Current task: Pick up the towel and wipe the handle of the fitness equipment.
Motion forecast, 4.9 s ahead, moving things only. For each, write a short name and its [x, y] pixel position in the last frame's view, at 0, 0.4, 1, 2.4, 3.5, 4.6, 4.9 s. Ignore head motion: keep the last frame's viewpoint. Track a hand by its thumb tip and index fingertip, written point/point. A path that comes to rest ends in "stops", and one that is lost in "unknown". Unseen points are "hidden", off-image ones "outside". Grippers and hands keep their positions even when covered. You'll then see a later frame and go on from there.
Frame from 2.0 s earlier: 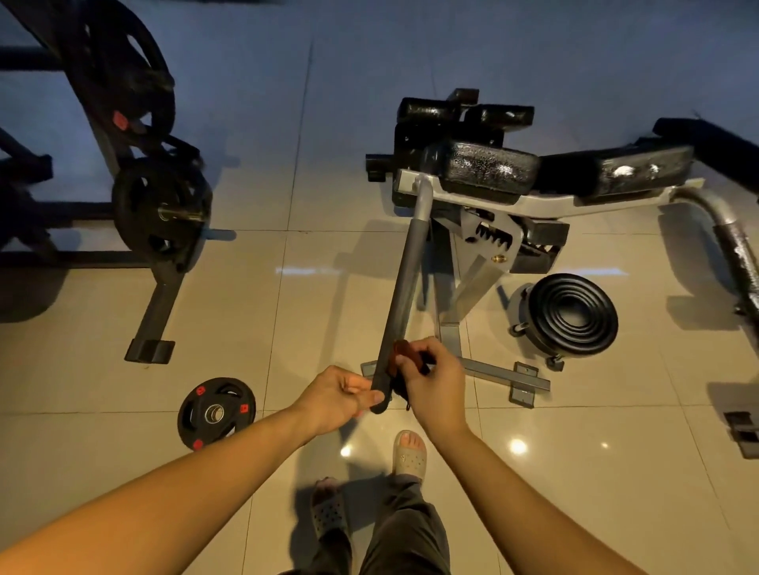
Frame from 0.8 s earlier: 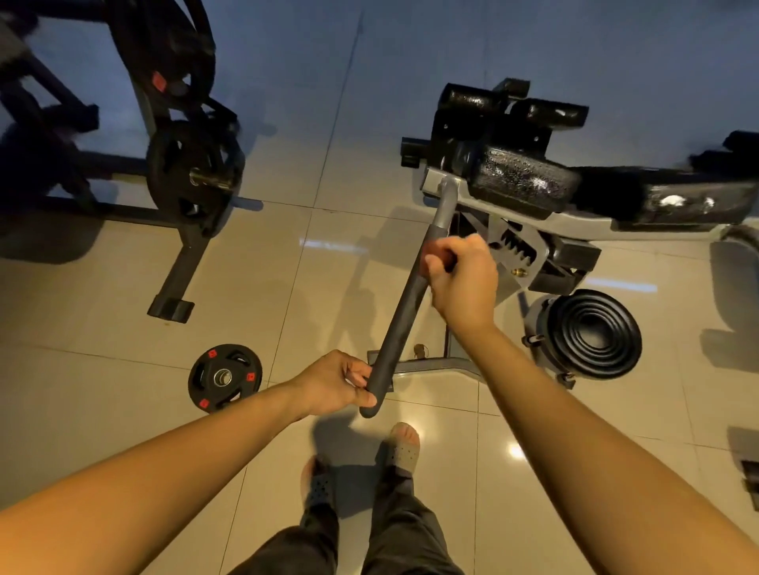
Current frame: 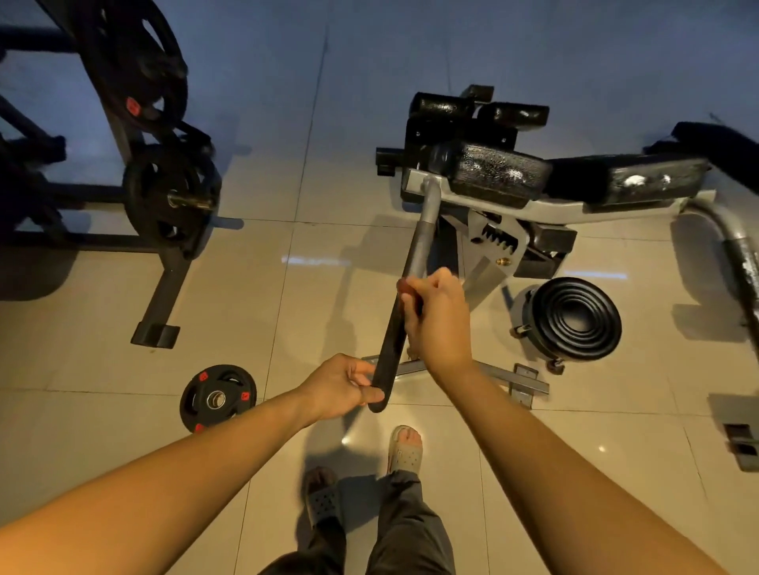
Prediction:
small reddish-brown towel: [409, 293] [419, 277] [416, 321] [420, 308] [395, 358] [393, 390] [414, 307]
left hand: [381, 395]/[389, 381] [383, 394]/[387, 371] [375, 399]/[376, 365] [382, 387]/[372, 365] [381, 383]/[383, 376] [379, 382]/[388, 376] [380, 380]/[383, 372]
right hand: [408, 293]/[405, 285] [418, 272]/[416, 265] [413, 320]/[411, 313] [420, 297]/[420, 294] [389, 362]/[386, 353] [391, 389]/[388, 385] [410, 308]/[408, 306]

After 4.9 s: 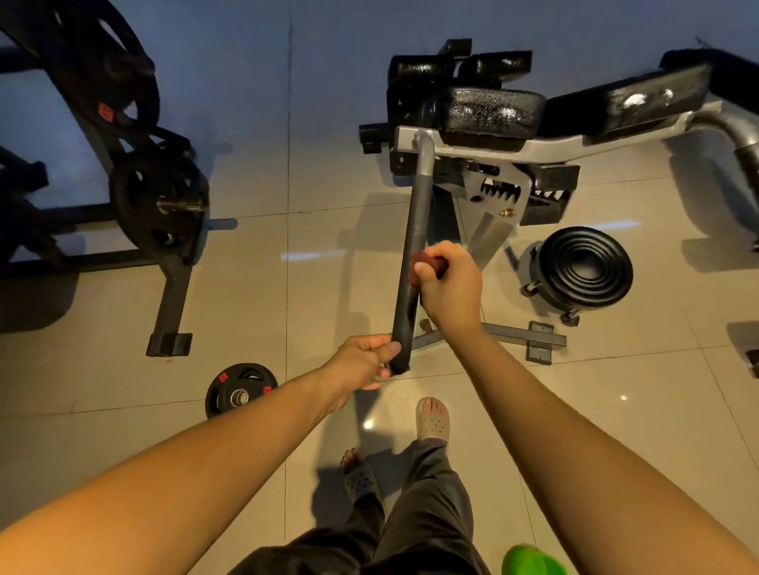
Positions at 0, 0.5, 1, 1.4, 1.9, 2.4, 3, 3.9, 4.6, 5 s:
small reddish-brown towel: [426, 264] [427, 264] [427, 217] [415, 311] [419, 272] [424, 248] [422, 303] [421, 189] [438, 344] [409, 332]
left hand: [402, 343]/[403, 336] [400, 342]/[397, 332] [397, 345]/[406, 359] [396, 347]/[403, 353] [396, 344]/[402, 346] [395, 347]/[400, 343] [400, 351]/[403, 356] [397, 358]/[405, 360] [400, 325]/[401, 320] [434, 328]/[406, 309]
right hand: [421, 266]/[419, 265] [421, 261]/[419, 258] [425, 216]/[422, 216] [414, 312]/[411, 309] [418, 270]/[416, 269] [422, 246]/[419, 245] [421, 296]/[420, 294] [421, 177]/[418, 172] [452, 321]/[444, 311] [450, 294]/[415, 300]

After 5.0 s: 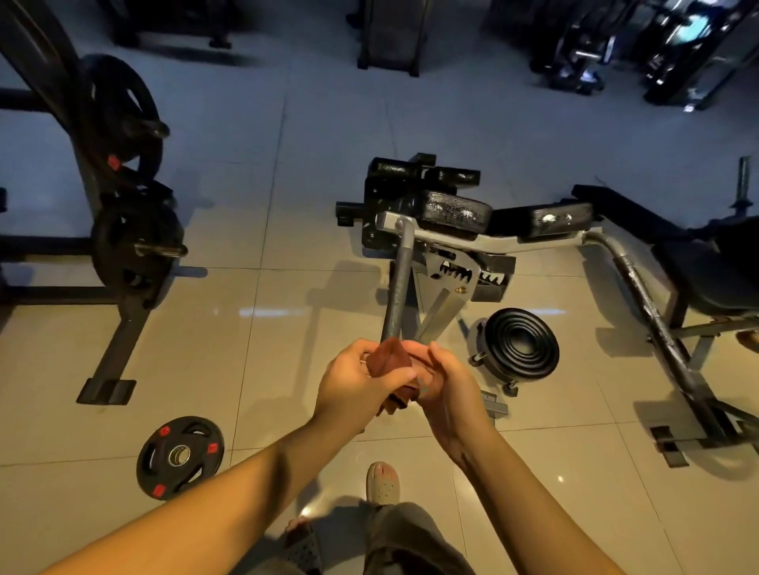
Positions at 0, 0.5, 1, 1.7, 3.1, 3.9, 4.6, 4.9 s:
small reddish-brown towel: [393, 370] [384, 365] [369, 389] [393, 320] [380, 333] [392, 261] [379, 304] [385, 265]
left hand: [413, 367]/[391, 352] [376, 349]/[379, 335] [367, 376]/[374, 368] [392, 314]/[394, 300] [384, 328]/[382, 319] [394, 251]/[382, 246] [380, 294]/[380, 288] [386, 253]/[382, 249]
right hand: [427, 341]/[398, 346] [401, 358]/[410, 361] [428, 281]/[430, 294] [404, 239]/[409, 247] [396, 237]/[399, 250] stops

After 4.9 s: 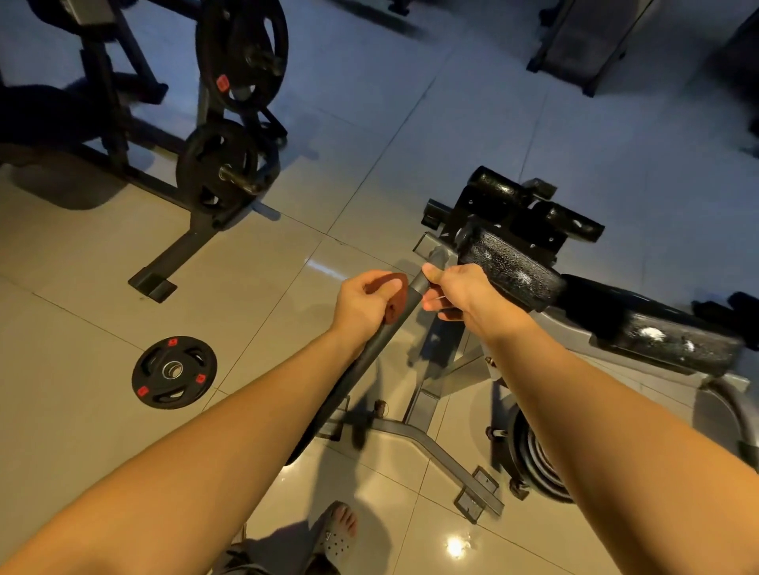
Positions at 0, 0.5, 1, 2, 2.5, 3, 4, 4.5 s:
small reddish-brown towel: [391, 295] [403, 290] [391, 299] [312, 396] [289, 440] [326, 401] [391, 327] [383, 331]
left hand: [398, 281]/[398, 275] [405, 276]/[406, 262] [394, 286]/[402, 270] [324, 382]/[332, 366] [305, 441]/[306, 411] [344, 416]/[339, 375] [408, 332]/[394, 295] [402, 338]/[388, 303]

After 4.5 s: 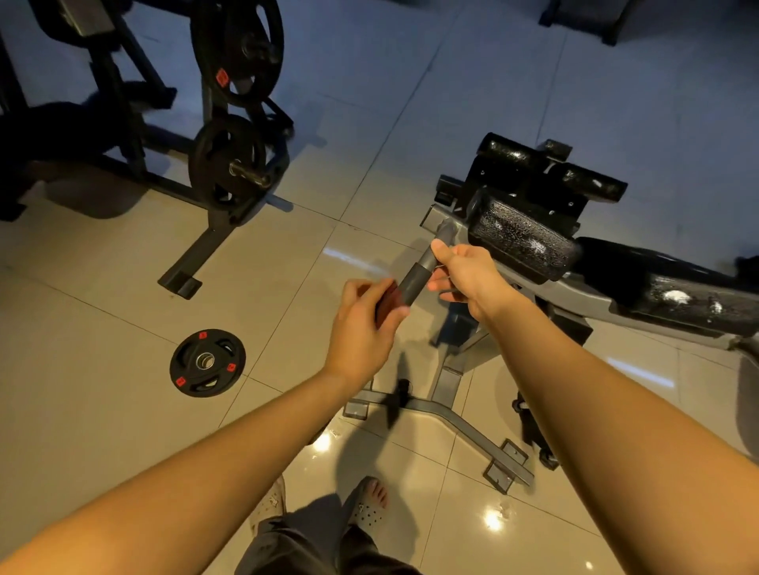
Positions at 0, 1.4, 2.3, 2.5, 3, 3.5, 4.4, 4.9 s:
small reddish-brown towel: [387, 305] [325, 358] [412, 327] [407, 345] [378, 351] [306, 409] [332, 402] [360, 374]
left hand: [406, 310]/[390, 278] [323, 339]/[328, 317] [360, 342]/[366, 341] [361, 344]/[362, 347] [329, 349]/[347, 359] [325, 326]/[339, 359] [341, 312]/[346, 358] [351, 354]/[377, 337]
right hand: [433, 241]/[433, 260] [409, 303]/[409, 319] [402, 333]/[408, 320] [410, 342]/[417, 329] [394, 352]/[385, 324] [305, 409]/[300, 395] [334, 410]/[331, 394] [373, 361]/[380, 354]

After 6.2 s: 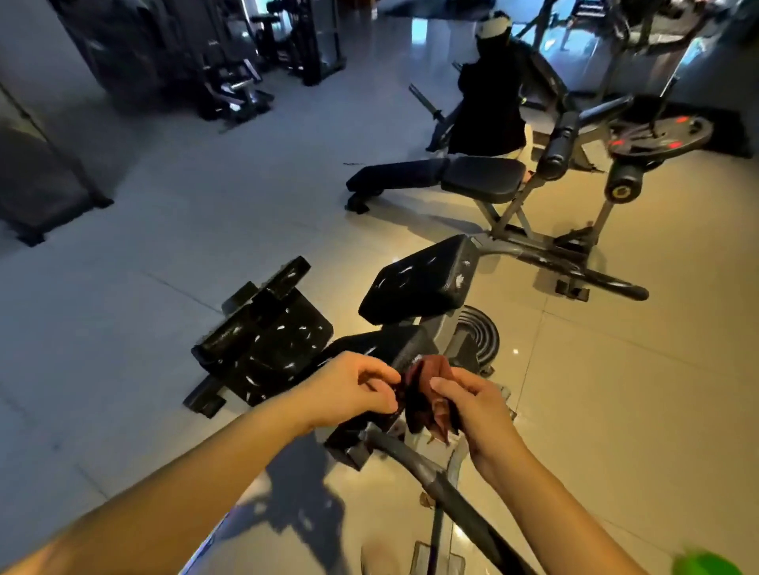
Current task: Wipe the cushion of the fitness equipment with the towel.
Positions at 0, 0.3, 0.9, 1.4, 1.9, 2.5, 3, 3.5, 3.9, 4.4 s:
small reddish-brown towel: [431, 395] [446, 388] [422, 372] [395, 381] [392, 393] [428, 351] [422, 350] [432, 345] [410, 366] [416, 357]
left hand: [394, 404]/[402, 379] [379, 405]/[393, 337] [377, 408]/[407, 337] stops
right hand: [433, 384]/[424, 380] [442, 374]/[444, 371] [412, 370]/[422, 360] [390, 381]/[397, 367] [384, 395]/[387, 381] [423, 350]/[427, 346] [418, 350]/[421, 344] [429, 343]/[433, 342] [407, 369]/[408, 361] [412, 359]/[414, 354]

